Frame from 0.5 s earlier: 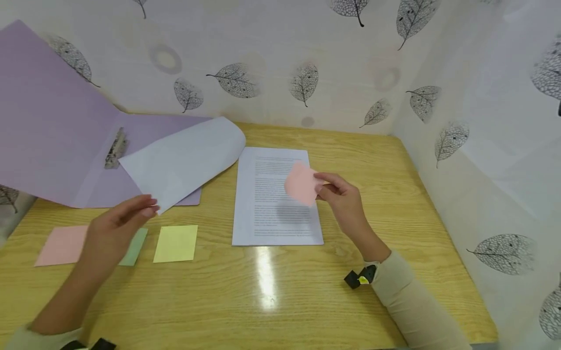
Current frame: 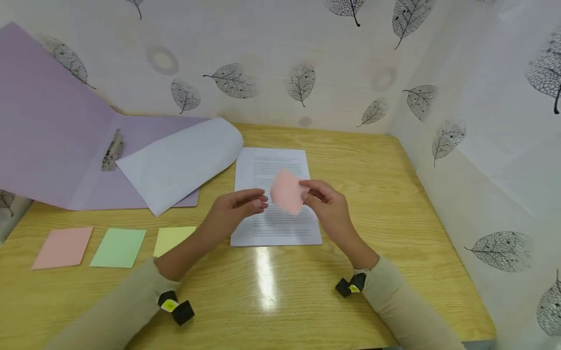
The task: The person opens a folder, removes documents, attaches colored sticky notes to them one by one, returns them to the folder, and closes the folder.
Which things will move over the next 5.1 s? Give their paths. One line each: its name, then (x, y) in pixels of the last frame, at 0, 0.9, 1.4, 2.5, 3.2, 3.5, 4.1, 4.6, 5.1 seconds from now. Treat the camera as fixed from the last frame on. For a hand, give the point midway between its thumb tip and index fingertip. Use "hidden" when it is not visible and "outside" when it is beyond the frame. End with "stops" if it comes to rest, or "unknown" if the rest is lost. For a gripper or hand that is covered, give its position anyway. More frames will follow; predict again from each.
single pink sticky note: (288, 193) (279, 208) stops
left hand: (261, 197) (264, 192) (266, 192) (267, 195) (272, 193) (268, 191) (234, 173) (139, 149) (134, 152)
right hand: (300, 190) (284, 199) (288, 194) (287, 199) (282, 198) (289, 197) (305, 189) (306, 195) (306, 196)

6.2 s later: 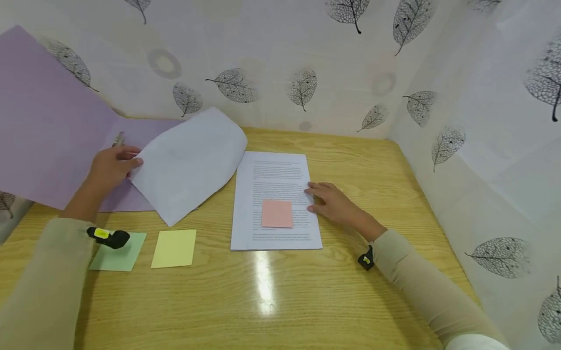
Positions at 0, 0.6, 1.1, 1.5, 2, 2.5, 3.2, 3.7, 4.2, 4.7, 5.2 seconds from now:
left hand: (139, 154) (151, 156) (179, 154) (227, 183) (276, 205) (291, 213) (250, 187) (236, 185) (240, 178) stops

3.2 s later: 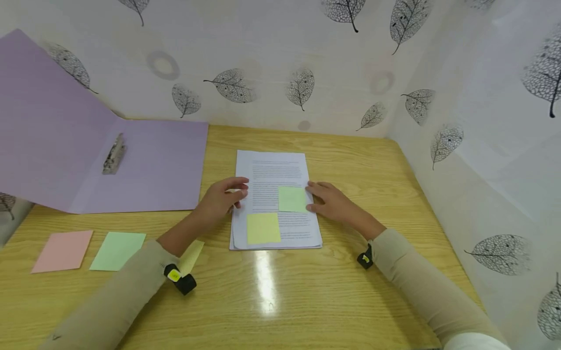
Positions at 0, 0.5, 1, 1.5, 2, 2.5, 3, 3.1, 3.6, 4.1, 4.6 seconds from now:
stack of printed pages: (275, 199) (274, 199) (275, 199) (276, 199) (277, 191) (276, 185) (282, 182) (282, 183) (284, 185) (282, 186) (281, 188)
left hand: (249, 187) (235, 185) (239, 178) (242, 180) (239, 177) (233, 174) (185, 175) (160, 177) (33, 182) outside (25, 179)
right hand: (306, 196) (305, 197) (305, 198) (305, 198) (310, 189) (310, 184) (315, 182) (316, 183) stops

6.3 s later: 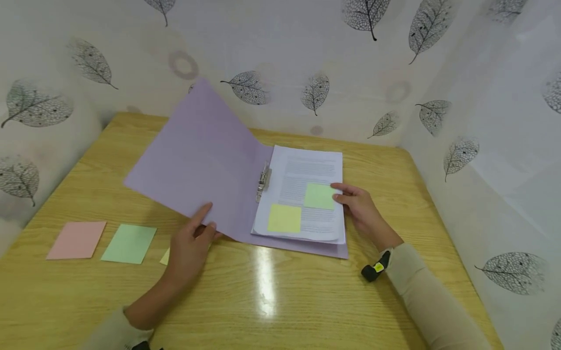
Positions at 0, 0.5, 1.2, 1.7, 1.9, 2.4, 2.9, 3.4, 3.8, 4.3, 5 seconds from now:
left hand: (212, 214) (213, 214) (214, 215) (230, 222) (247, 220) (292, 161) (272, 150) (266, 157) (266, 156) (263, 159) (260, 168)

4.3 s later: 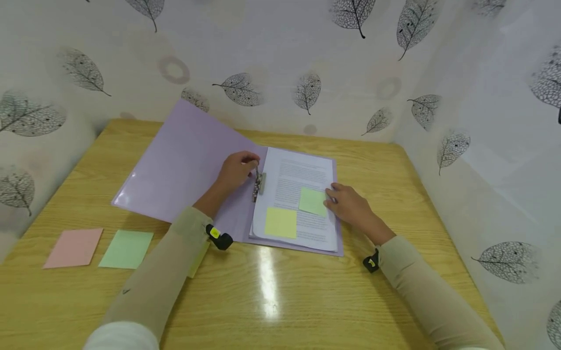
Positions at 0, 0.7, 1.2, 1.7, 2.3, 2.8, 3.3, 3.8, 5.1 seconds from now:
purple folder with metal clip: (242, 188) (242, 188) (242, 188) (242, 188) (242, 188) (242, 188) (242, 188) (242, 185) (270, 186)
left hand: (258, 160) (254, 169) (254, 176) (254, 184) (254, 192) (254, 193) (248, 184) (168, 158) (242, 163)

